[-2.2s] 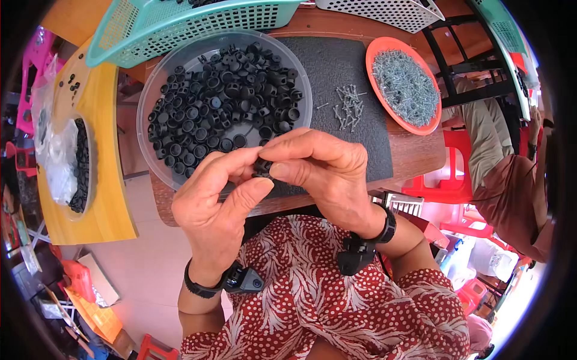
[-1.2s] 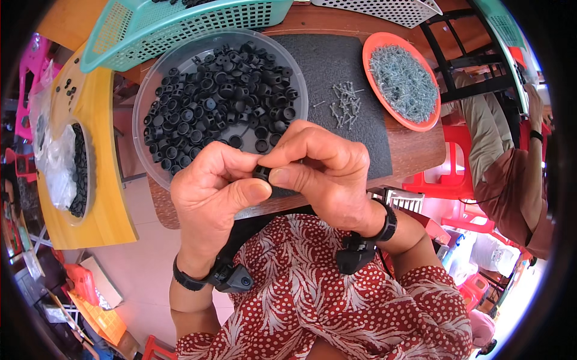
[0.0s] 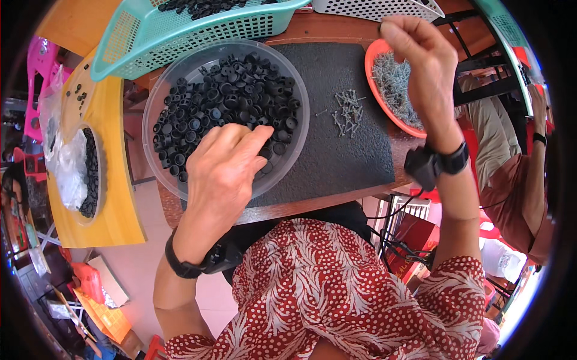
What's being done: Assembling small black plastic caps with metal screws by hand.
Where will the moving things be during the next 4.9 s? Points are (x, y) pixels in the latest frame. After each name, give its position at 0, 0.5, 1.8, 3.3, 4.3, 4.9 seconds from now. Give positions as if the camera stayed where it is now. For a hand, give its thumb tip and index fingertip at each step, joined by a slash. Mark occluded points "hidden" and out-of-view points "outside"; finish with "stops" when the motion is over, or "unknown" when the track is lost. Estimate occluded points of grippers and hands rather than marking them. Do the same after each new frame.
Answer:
left hand: (253, 159)/(261, 133) (261, 170)/(267, 148) (251, 151)/(252, 147) (242, 174)/(240, 150) (248, 173)/(241, 149) (252, 175)/(241, 151)
right hand: (389, 29)/(388, 24) outside (378, 60)/(377, 52) (288, 147)/(281, 133) (274, 172)/(275, 158) (274, 168)/(273, 159)

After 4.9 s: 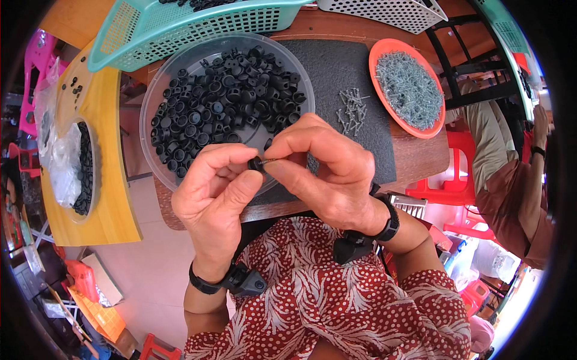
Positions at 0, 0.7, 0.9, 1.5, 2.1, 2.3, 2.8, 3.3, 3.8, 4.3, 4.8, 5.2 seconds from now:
small black plastic plug: (255, 164) (225, 147) (221, 148) (222, 150) (231, 144) (241, 148) (241, 155) (254, 156) (254, 151) (258, 166) (257, 161) (256, 161)
small metal screw: (267, 161) (234, 145) (228, 145) (229, 145) (238, 139) (249, 142) (250, 151) hidden hidden hidden hidden hidden
round black plastic cap: hidden hidden (269, 145) (257, 148) (249, 153) (256, 152) (262, 144) (265, 150) (262, 147) (263, 165) (262, 161) (260, 159)
left hand: (256, 172)/(246, 147) (222, 149)/(221, 131) (214, 153)/(214, 135) (215, 154)/(213, 139) (223, 149)/(223, 135) (236, 153)/(233, 137) (241, 163)/(230, 143) (259, 164)/(244, 151) (262, 160)/(249, 145) (267, 177)/(251, 156) (265, 175)/(249, 149) (266, 177)/(249, 144)
right hand: (279, 165)/(279, 156) (274, 141)/(272, 131) (283, 143)/(279, 136) (271, 157)/(271, 142) (265, 151)/(259, 138) (268, 160)/(263, 145) (274, 148)/(261, 126) (276, 153)/(263, 131) (276, 152)/(267, 130) (275, 168)/(268, 154) (276, 165)/(268, 151) (273, 161)/(266, 147)

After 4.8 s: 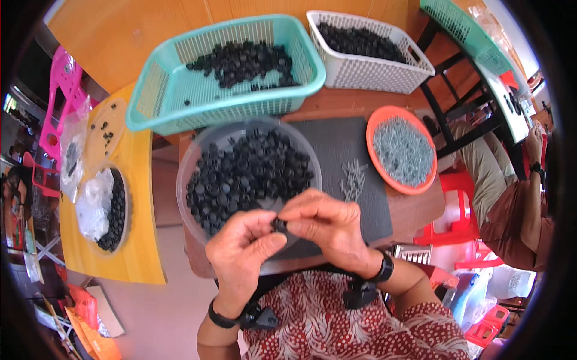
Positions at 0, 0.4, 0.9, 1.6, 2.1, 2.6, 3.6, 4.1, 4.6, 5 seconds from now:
left hand: (283, 236)/(270, 216) (284, 237)/(270, 212) (291, 239)/(272, 223) (293, 241)/(271, 227) (291, 239)/(273, 229) (297, 241)/(275, 229) (283, 218)/(289, 203) (276, 219)/(270, 210) (280, 223)/(275, 208) (275, 220)/(265, 199)
right hand: (291, 229)/(285, 218) (289, 225)/(283, 215) (292, 225)/(289, 220) (291, 228)/(290, 223) (291, 226)/(286, 221) (294, 230)/(292, 224) (381, 33)/(383, 29) (360, 138)/(361, 130) (295, 211)/(293, 203) (292, 222)/(284, 211)

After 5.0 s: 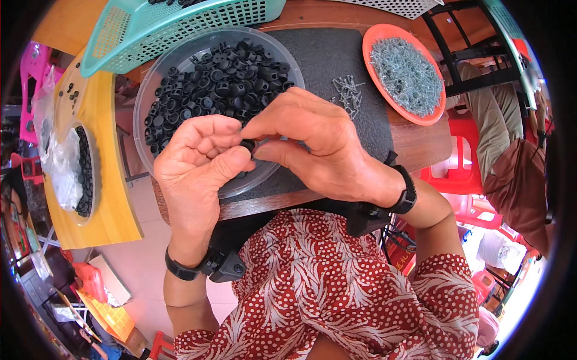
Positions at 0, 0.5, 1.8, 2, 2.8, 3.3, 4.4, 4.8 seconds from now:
small black plastic plug: (248, 147) (252, 148) (228, 148) (228, 152) (248, 154) (251, 154) (316, 127) (328, 126)
small metal screw: hidden hidden hidden hidden hidden hidden (329, 138) (339, 123)
left hand: (245, 147)/(233, 121) (244, 150)/(231, 123) (228, 156)/(221, 136) (228, 158)/(220, 141) (249, 163)/(238, 140) (252, 162)/(238, 139) (319, 133)/(311, 117) (323, 128)/(328, 114)
right hand: (268, 148)/(256, 134) (270, 151)/(251, 133) (333, 123)/(336, 118) (325, 128)/(331, 123) (336, 120)/(335, 114) (350, 128)/(341, 121) (345, 137)/(336, 123) (348, 130)/(350, 117)

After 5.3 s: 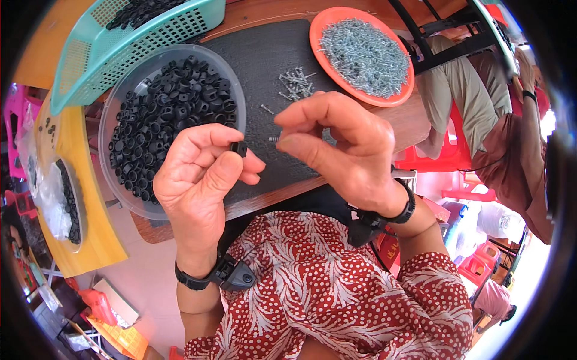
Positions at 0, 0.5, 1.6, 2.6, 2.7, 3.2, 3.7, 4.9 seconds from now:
small black plastic plug: (239, 148) (222, 170) (153, 175) (173, 171) (175, 172) (173, 173) (180, 173) (198, 163)
small metal screw: (274, 139) (232, 170) (159, 169) (180, 167) (183, 165) (179, 168) (188, 166) hidden
round black plastic cap: hidden hidden (200, 144) (187, 160) (189, 159) (193, 166) (201, 165) (205, 158)
left hand: (236, 152)/(232, 131) (215, 175)/(215, 153) (146, 179)/(146, 163) (168, 179)/(162, 162) (170, 179)/(165, 162) (164, 184)/(165, 163) (172, 183)/(169, 162) (201, 171)/(185, 160)
right hand: (290, 143)/(286, 118) (251, 166)/(237, 149) (225, 156)/(219, 155) (199, 173)/(198, 154) (195, 171)/(194, 151) (200, 177)/(191, 160) (212, 173)/(196, 156) (216, 157)/(202, 145)

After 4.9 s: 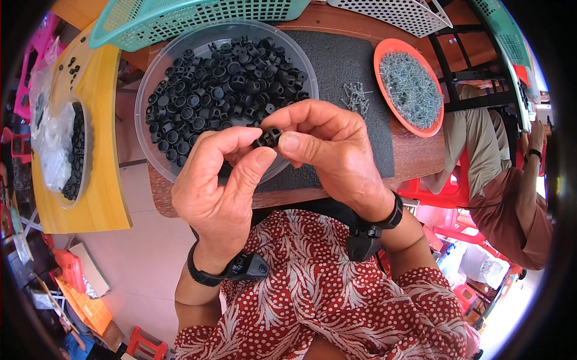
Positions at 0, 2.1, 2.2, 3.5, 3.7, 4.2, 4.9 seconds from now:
small black plastic plug: (262, 140) (275, 168) (276, 167) hidden hidden hidden hidden
round black plastic cap: (271, 137) (278, 166) (279, 167) hidden hidden hidden hidden
left hand: (265, 148)/(250, 134) (298, 187)/(260, 163) (300, 186)/(261, 163) unknown
right hand: (284, 139)/(269, 124) (293, 162)/(293, 162) (294, 163)/(295, 163) outside outside (377, 79)/(378, 69) (344, 151)/(342, 139)

